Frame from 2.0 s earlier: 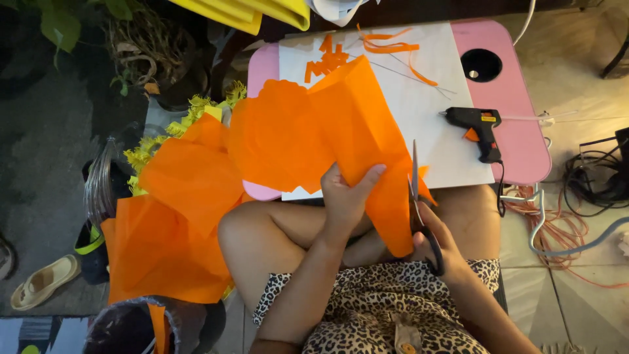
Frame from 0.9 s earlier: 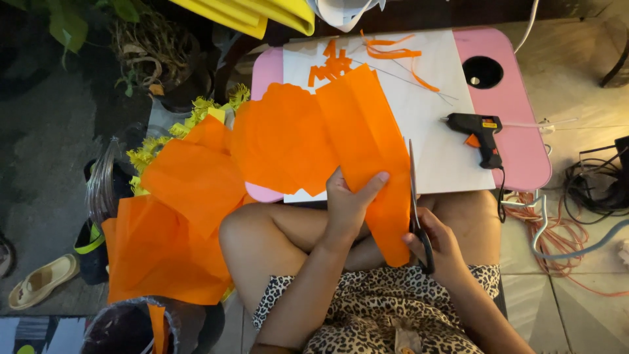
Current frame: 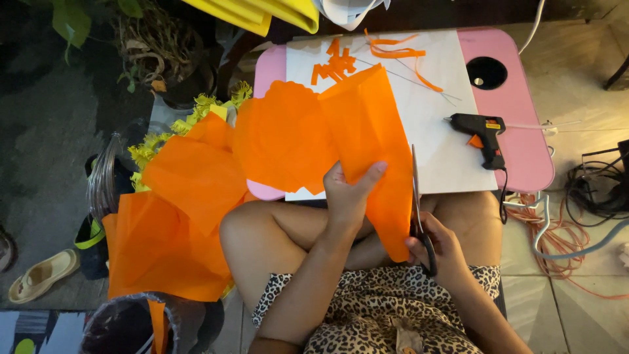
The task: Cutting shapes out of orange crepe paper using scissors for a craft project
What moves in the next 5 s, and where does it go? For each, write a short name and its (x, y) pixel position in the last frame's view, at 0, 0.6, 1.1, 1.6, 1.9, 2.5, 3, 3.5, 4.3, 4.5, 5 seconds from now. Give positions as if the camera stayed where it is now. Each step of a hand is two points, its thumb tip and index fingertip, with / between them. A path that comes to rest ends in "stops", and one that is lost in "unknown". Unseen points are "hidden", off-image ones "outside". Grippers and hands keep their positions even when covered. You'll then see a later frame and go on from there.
black-handled scissors: (416, 209) (423, 208) (421, 207) (424, 207) (426, 211) (432, 204) (434, 186) (438, 204) stops
folded orange crepe paper piece: (375, 150) (385, 163) (384, 163) (385, 167) (384, 170) (401, 178) (402, 176) (393, 182) (404, 180) stops
left hand: (390, 162)/(376, 163) (399, 175)/(386, 174) (398, 175)/(384, 182) (386, 173)/(379, 171) (382, 178)/(377, 169) (411, 187)/(397, 169) (415, 179)/(399, 173) (402, 192)/(391, 167) (408, 187)/(392, 190) (409, 188)/(396, 196) (407, 185)/(395, 191)
right hand: (404, 240)/(402, 225) (417, 235)/(403, 216) (411, 238)/(406, 226) (420, 243)/(420, 226) (430, 246)/(427, 230) (415, 232)/(413, 219) (419, 231)/(411, 209) (432, 233)/(431, 225) (438, 244)/(436, 230) (425, 240)/(428, 236) (425, 235)/(436, 239)

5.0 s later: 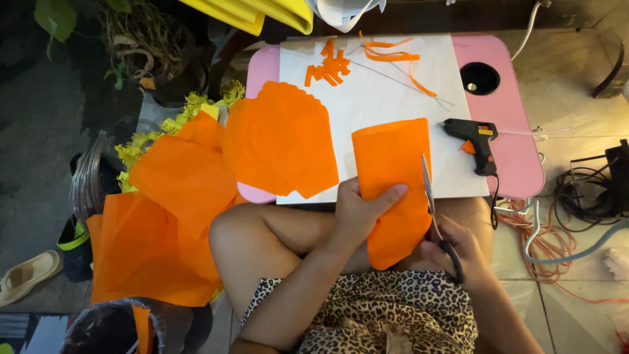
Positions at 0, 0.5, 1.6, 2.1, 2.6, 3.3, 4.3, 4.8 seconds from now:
black-handled scissors: (432, 213) (447, 227) (436, 189) (450, 226) (451, 222) (443, 184) (450, 233) (438, 218)
folded orange crepe paper piece: (396, 187) (391, 190) (411, 207) (399, 201) (406, 206) (432, 226) (371, 223) (389, 219)
left hand: (400, 190)/(388, 196) (399, 197)/(400, 191) (416, 194)/(407, 200) (406, 208)/(405, 205) (416, 197)/(415, 191) (426, 193)/(418, 193) (399, 202)/(391, 207) (408, 196)/(382, 203)
right hand: (419, 241)/(430, 246) (450, 251)/(451, 242) (422, 251)/(415, 228) (453, 248)/(456, 241) (452, 252)/(451, 233) (437, 252)/(425, 223) (453, 251)/(451, 249) (433, 253)/(429, 237)

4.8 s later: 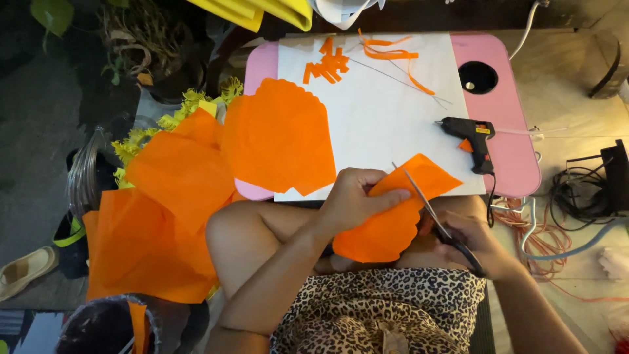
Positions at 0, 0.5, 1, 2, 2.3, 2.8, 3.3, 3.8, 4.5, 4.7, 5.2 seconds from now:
black-handled scissors: (435, 218) (431, 187) (448, 228) (433, 196) (427, 185) (426, 222) (418, 221) (411, 198) (411, 198) (416, 207) (426, 210)
folded orange crepe paper piece: (386, 218) (408, 225) (377, 232) (407, 238) (413, 240) (362, 244) (351, 239) (374, 240) (365, 258) (355, 256) (346, 253)
left hand: (406, 196)/(380, 203) (410, 189)/(401, 201) (404, 208)/(378, 212) (418, 199)/(408, 205) (414, 189)/(404, 202) (390, 212)/(368, 214) (378, 196)/(370, 204) (386, 185)/(370, 199) (387, 176)/(380, 191) (386, 180)/(382, 193) (389, 189)/(384, 201)
right hand: (430, 253)/(426, 237) (409, 258)/(404, 238) (452, 252)/(453, 247) (429, 257)/(414, 233) (422, 258)/(412, 233) (426, 249)/(429, 242) (420, 248)/(422, 242) (401, 237)/(395, 222) (402, 233)/(395, 223) (409, 236)/(405, 228) (429, 240)/(428, 234)

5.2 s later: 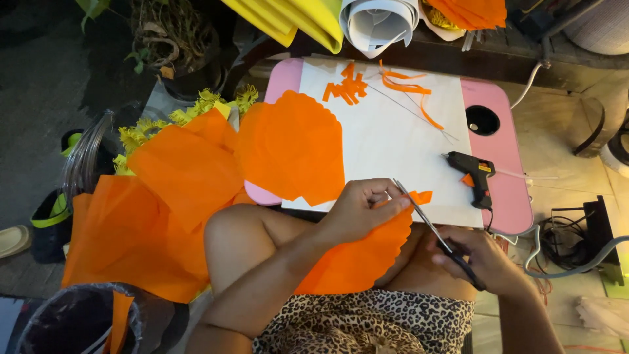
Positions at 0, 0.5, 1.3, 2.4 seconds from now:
black-handled scissors: (432, 229) (424, 198) (423, 202) (429, 225)
folded orange crepe paper piece: (359, 258) (402, 266) (396, 248) (365, 236)
left hand: (407, 202)/(401, 212) (414, 199)/(412, 218) (411, 199)/(395, 215) (374, 200)/(360, 216)
right hand: (432, 258)/(432, 252) (393, 273)/(396, 251) (414, 252)/(406, 243) (413, 245)/(413, 228)

